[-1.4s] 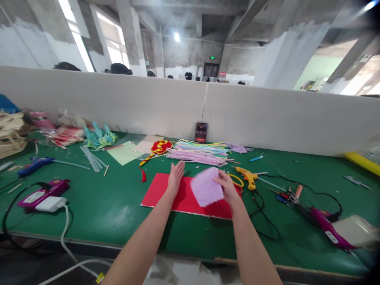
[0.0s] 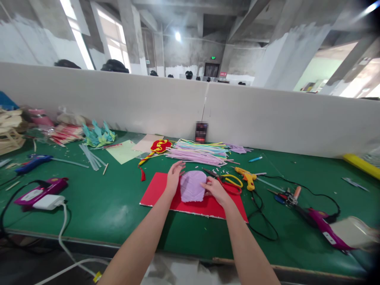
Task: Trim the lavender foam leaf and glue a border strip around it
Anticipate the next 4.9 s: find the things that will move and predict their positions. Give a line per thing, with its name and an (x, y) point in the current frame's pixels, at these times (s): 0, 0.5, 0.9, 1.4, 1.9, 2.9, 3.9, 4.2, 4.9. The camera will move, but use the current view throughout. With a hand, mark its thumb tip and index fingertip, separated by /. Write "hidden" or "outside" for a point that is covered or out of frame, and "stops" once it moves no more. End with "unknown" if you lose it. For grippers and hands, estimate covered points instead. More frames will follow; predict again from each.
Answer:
lavender leaf-shaped piece: (193, 186) (195, 191) (195, 191) (195, 191) (195, 191) (188, 172) (196, 185) (194, 186) (193, 186)
left hand: (182, 166)/(184, 161) (198, 182)/(198, 174) (196, 177)/(198, 172) (179, 163)/(182, 168) (186, 167)/(186, 172) (184, 163)/(184, 165) (173, 155)/(184, 162) (184, 163)/(187, 163) (183, 164)/(186, 166)
right hand: (201, 181)/(199, 181) (219, 169)/(217, 178) (210, 165)/(209, 170) (198, 154)/(196, 154) (198, 155)/(197, 156) (199, 171)/(192, 169) (201, 167)/(201, 165) (200, 173)/(200, 171) (205, 146)/(206, 144)

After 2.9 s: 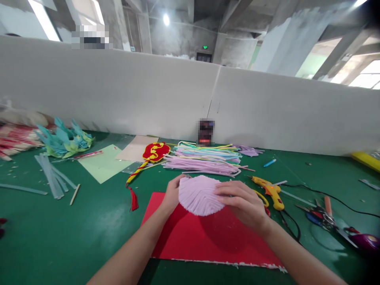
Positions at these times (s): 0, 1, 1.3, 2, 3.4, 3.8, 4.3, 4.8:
lavender leaf-shaped piece: (201, 196) (215, 216) (209, 212) (208, 214) (208, 214) (208, 214) (207, 204) (205, 204)
cream pipe cleaner: hidden hidden hidden hidden hidden (271, 121) (247, 170) (228, 199)
left hand: (192, 180)/(191, 181) (176, 170)/(191, 177) (193, 180)/(196, 178) (189, 179)/(193, 181) (187, 179)/(191, 180) (194, 185)/(196, 187) stops
right hand: (225, 202)/(217, 203) (219, 187)/(218, 182) (215, 192)/(214, 187) (213, 151)/(214, 147) (230, 148)/(233, 144) (253, 139)/(253, 139) (235, 191)/(235, 194) (225, 205)/(226, 210)

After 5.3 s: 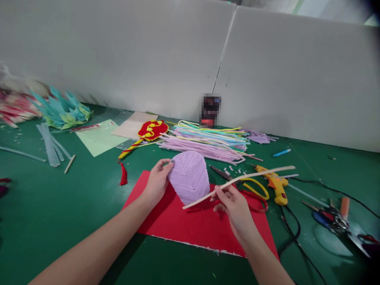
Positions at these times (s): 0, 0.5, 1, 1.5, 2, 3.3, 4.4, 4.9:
lavender leaf-shaped piece: (189, 177) (189, 178) (189, 182) (192, 189) (148, 189) (156, 203) (201, 202) (202, 198)
cream pipe cleaner: (239, 179) (235, 181) (233, 178) (218, 181) (230, 175) (134, 227) (257, 196) (261, 194)
left hand: (177, 164)/(172, 162) (177, 163)/(172, 162) (179, 165)/(174, 163) (183, 167)/(178, 167) (173, 163)/(174, 167) (179, 170)/(177, 180) (195, 179)/(191, 183) (197, 175)/(196, 176)
right hand: (217, 188)/(217, 191) (215, 188)/(216, 192) (214, 189)/(217, 190) (210, 196)/(208, 182) (217, 191)/(214, 181) (141, 244)/(139, 255) (260, 209)/(256, 215) (261, 207)/(252, 204)

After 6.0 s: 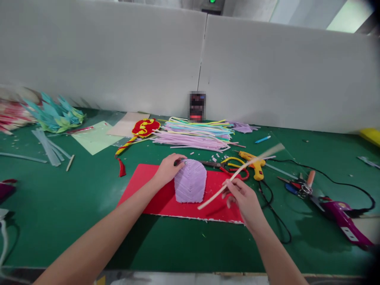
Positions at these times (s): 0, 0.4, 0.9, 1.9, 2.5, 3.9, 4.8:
cream pipe cleaner: (239, 171) (241, 183) (224, 193) (228, 195) (228, 195) (254, 188) (252, 182)
left hand: (183, 163)/(187, 159) (192, 190)/(192, 189) (186, 201)/(188, 204) (189, 203)/(187, 209) (188, 203)/(187, 208) (175, 180)/(176, 183) (184, 177)/(182, 165)
right hand: (227, 182)/(224, 186) (216, 186)/(214, 188) (211, 198)/(211, 195) (201, 204)/(198, 205) (200, 203)/(197, 204) (223, 164)/(222, 166) (218, 168)/(216, 167)

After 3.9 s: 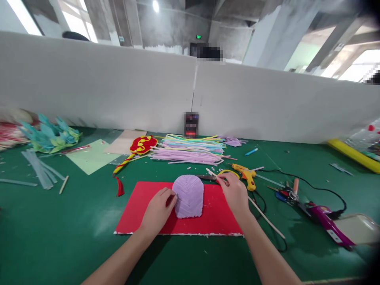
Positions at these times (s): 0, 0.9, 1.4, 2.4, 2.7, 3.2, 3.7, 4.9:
lavender leaf-shaped piece: (188, 196) (194, 199) (195, 196) (196, 193) (199, 190) (200, 187) (191, 177) (186, 176)
cream pipe cleaner: (249, 199) (247, 193) (247, 194) (238, 197) (243, 200) (242, 199) (243, 196) (227, 190)
left hand: (176, 196)/(177, 199) (183, 192)/(181, 181) (181, 188)/(177, 175) (182, 184)/(180, 174) (188, 192)/(189, 182) (193, 199)/(197, 193) (185, 187)/(187, 183) (184, 184)/(187, 182)
right hand: (219, 177)/(218, 179) (215, 181)/(213, 181) (216, 181)/(216, 181) (207, 186)/(208, 189) (211, 185)/(214, 189) (213, 185)/(213, 187) (212, 186)/(209, 178) (198, 200)/(198, 202)

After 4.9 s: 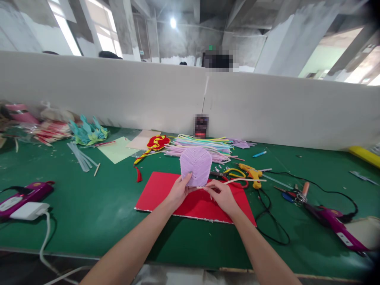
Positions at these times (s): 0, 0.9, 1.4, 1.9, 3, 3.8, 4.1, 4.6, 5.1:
left hand: (193, 173)/(196, 173) (199, 182)/(198, 174) (200, 183)/(199, 176) (200, 184)/(200, 177) (200, 185)/(199, 178) (197, 181)/(197, 177) (199, 183)/(199, 179) (200, 186)/(200, 183) (200, 187)/(201, 183)
right hand: (205, 188)/(204, 190) (204, 189)/(208, 191) (204, 189)/(208, 190) (204, 188)/(209, 184) (203, 189)/(207, 185) (205, 187)/(208, 189) stops

